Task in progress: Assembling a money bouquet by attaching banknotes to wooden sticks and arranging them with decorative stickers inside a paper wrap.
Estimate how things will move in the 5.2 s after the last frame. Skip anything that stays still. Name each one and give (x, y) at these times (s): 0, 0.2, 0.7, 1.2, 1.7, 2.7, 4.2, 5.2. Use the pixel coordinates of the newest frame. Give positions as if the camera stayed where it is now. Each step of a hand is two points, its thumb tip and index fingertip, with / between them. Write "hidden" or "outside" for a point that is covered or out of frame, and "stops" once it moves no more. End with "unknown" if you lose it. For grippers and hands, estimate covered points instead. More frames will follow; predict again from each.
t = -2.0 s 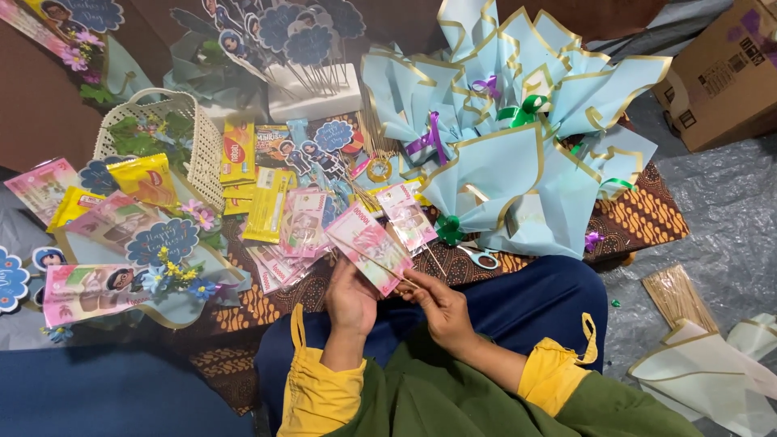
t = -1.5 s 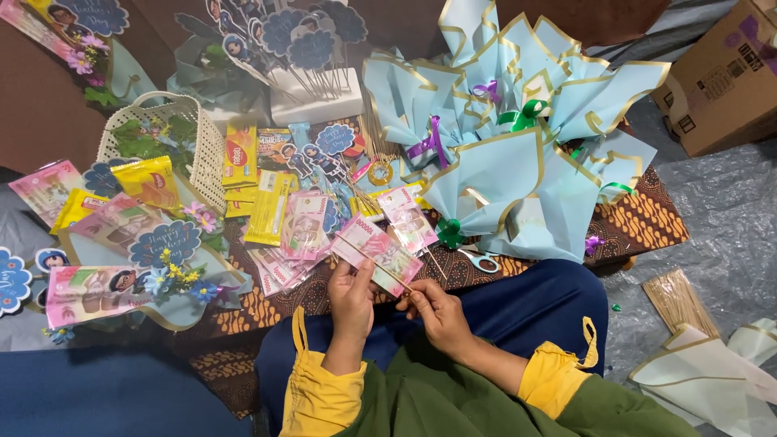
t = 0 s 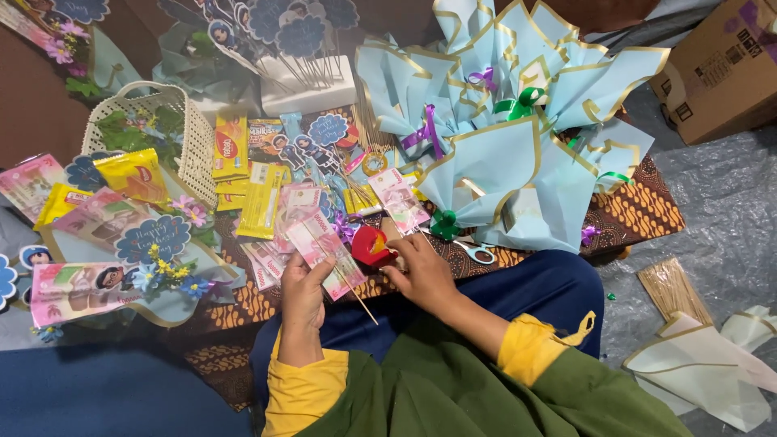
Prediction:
pink banknote on a wooden stick: (325, 254) (332, 254) (341, 265) (351, 281) (347, 279) (343, 263) (387, 259) (393, 266)
red tape dispenser: (371, 246) (371, 244) (356, 250) (373, 271) (367, 269) (361, 256) (355, 249) (356, 250)
left hand: (333, 257)/(317, 243) (337, 258)/(327, 250) (347, 272)/(340, 250) (366, 290)/(361, 273) (359, 283)/(354, 276) (355, 272)/(347, 264) (392, 267)/(387, 265) (394, 273)/(380, 287)
right hand: (391, 270)/(391, 247) (383, 262)/(383, 253) (379, 272)/(371, 268) (389, 278)/(390, 283) (401, 281)/(402, 287) (397, 283)/(403, 256) (395, 228)/(374, 182) (388, 238)/(392, 233)

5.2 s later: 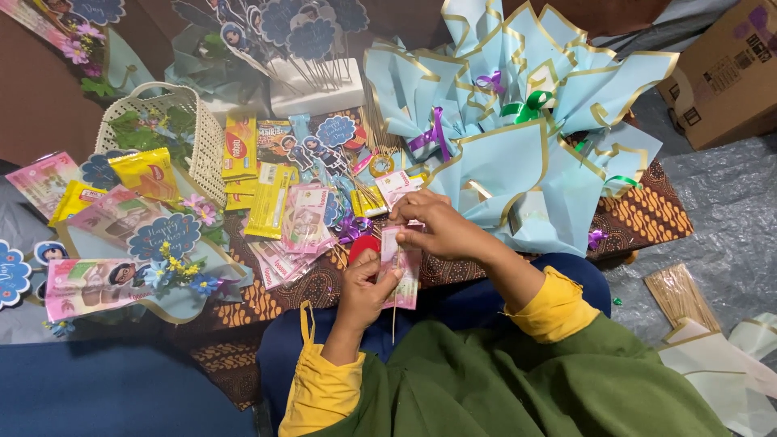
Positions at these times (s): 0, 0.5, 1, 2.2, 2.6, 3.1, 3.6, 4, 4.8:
pink banknote on a wooden stick: (399, 266) (394, 266) (392, 263) (321, 237) (342, 250) (341, 286) (347, 286) (335, 279) (361, 234)
red tape dispenser: (363, 249) (362, 248) (361, 247) (365, 258) (370, 247) (365, 270) (368, 275) (362, 267) (366, 253)
left hand: (400, 273)/(386, 287) (401, 274)/(389, 279) (397, 272)/(385, 279) (329, 248)/(324, 246) (350, 262)/(345, 263) (357, 280)/(354, 267) (366, 294)/(365, 288) (362, 284)/(353, 269) (370, 246)/(368, 245)
right hand: (395, 238)/(400, 233) (399, 232)/(389, 206) (390, 235)/(385, 193) (375, 271)/(381, 268) (377, 259)/(385, 255) (390, 272)/(385, 273) (395, 280)/(395, 282) (397, 284)/(397, 283) (397, 250)/(413, 225)

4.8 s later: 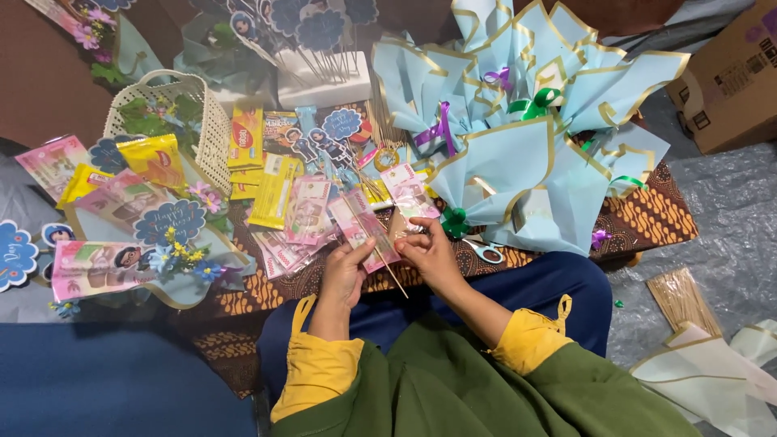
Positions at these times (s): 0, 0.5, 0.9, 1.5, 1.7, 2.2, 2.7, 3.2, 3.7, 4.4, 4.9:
pink banknote on a wooden stick: (363, 229) (339, 233) (369, 224) (383, 222) (384, 224) (386, 221) (395, 229) (391, 229) (386, 229) (407, 242) (335, 219)
red tape dispenser: (368, 249) (378, 244) (389, 244) (353, 240) (354, 240) (354, 241) (358, 245) (358, 244) (355, 243) (364, 244) (371, 252)
left hand: (371, 242)/(369, 240) (346, 243)/(341, 243) (376, 261)/(362, 237) (374, 253)/(335, 217) (376, 254)/(334, 219) (376, 257)/(340, 229) (396, 262)/(355, 228) (390, 255)/(350, 231) (385, 254)/(347, 233) (401, 264)/(378, 235) (353, 243)/(315, 233)
right hand: (398, 246)/(415, 221) (392, 240)/(407, 219) (399, 238)/(394, 229) (393, 247)/(385, 189) (389, 248)/(378, 187) (381, 245)/(395, 174) (392, 255)/(420, 172) (393, 257)/(410, 177) (388, 250)/(427, 184) (407, 204)/(416, 206) (380, 282)/(390, 289)

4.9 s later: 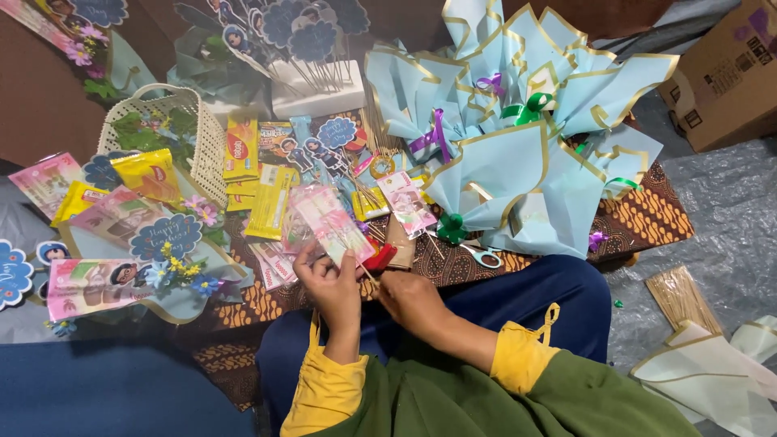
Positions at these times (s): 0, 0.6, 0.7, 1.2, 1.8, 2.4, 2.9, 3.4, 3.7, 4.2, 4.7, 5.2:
pink banknote on a wooden stick: (333, 227) (397, 205) stops
pink banknote in a clear sleeve: (297, 221) (297, 221) (297, 221) (297, 221) (297, 221) (302, 219) (291, 221) (335, 271) (345, 260) (359, 247) (349, 247) (330, 255)
thin wooden stick: hidden hidden hidden hidden (351, 120) (382, 339) (416, 306) (358, 283) (367, 281) (370, 260) (366, 262) (348, 287)
left hand: (350, 251)/(312, 242) (324, 254)/(311, 244) (312, 257)/(301, 248) (292, 260)/(286, 251) (310, 233)/(291, 220) (319, 238)/(288, 212) (318, 228)/(272, 207) (310, 255)/(332, 217) (326, 260)/(326, 225) (364, 250)/(355, 243) (355, 251)/(345, 240) (335, 257)/(323, 249)
right hand: (378, 289)/(389, 296) (429, 262)/(442, 261) (429, 247)/(450, 242) (395, 163)/(390, 161) (363, 137)/(352, 136) (409, 372)/(404, 371) (414, 299)/(411, 297) (374, 305)/(370, 301) (379, 301)/(376, 296) (391, 286)/(393, 283) (383, 290)/(389, 273) (377, 263)/(381, 259)

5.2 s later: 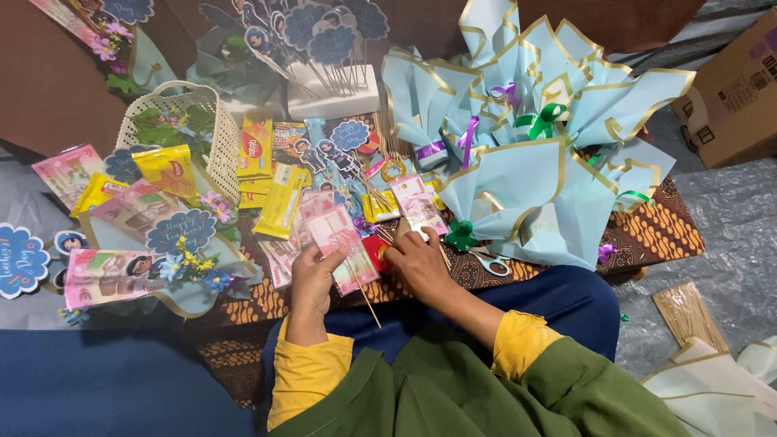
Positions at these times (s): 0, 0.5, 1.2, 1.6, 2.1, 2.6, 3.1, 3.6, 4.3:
red tape dispenser: (376, 252) (374, 235) (376, 252) (373, 248) (361, 232) (360, 235) (358, 238) stops
pink banknote in a clear sleeve: (341, 248) (368, 257) (369, 274) (365, 269) (359, 250) (375, 247) (376, 248) (388, 262) (390, 261)
thin wooden stick: (357, 282) (381, 280) (380, 296) (378, 284) (383, 273) (384, 264) (377, 276) (379, 298) (380, 298)
left hand: (345, 251)/(334, 242) (373, 261)/(365, 247) (378, 280)/(373, 273) (372, 273)/(366, 267) (361, 251)/(352, 239) (384, 249)/(374, 245) (376, 252)/(370, 244) (393, 261)/(390, 257) (392, 260)/(388, 269)
right hand: (387, 259)/(391, 255) (384, 255)/(382, 255) (398, 262)/(399, 267) (405, 267)/(410, 270) (401, 278)/(403, 245) (417, 249)/(419, 220) (418, 230)/(415, 203) (406, 232)/(379, 180) (398, 229)/(383, 175)

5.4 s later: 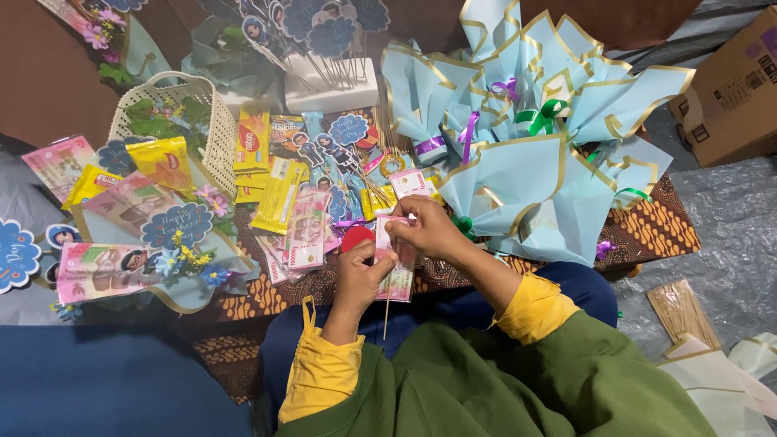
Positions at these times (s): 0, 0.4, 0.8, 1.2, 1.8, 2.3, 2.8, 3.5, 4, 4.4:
red tape dispenser: (357, 240) (355, 240) (349, 238) (361, 244) (374, 249) (367, 245) (366, 243) (362, 241) (383, 237) (377, 248)
pink banknote in a clear sleeve: (395, 259) (392, 257) (373, 242) (314, 225) (346, 241) (352, 260) (360, 258) (338, 248) (352, 227) (334, 221)
thin wooden stick: (388, 289) (387, 290) (367, 270) (327, 254) (355, 257) (364, 270) (371, 270) (359, 261) (363, 245) (345, 242)
left hand: (398, 259)/(390, 267) (397, 255)/(389, 263) (378, 257)/(372, 261) (322, 240)/(318, 241) (364, 247)/(339, 270) (373, 269)/(369, 260) (370, 264)/(365, 254) (362, 253)/(354, 246) (358, 235)/(354, 233) (344, 231)/(339, 230)
right hand: (388, 230)/(396, 228) (392, 225)/(395, 225) (382, 213)/(384, 211) (376, 268)/(387, 249) (382, 245)/(384, 247) (396, 243)/(387, 246) (402, 255)/(399, 257) (401, 253)/(403, 255) (390, 241)/(404, 206) (396, 245)/(410, 215)

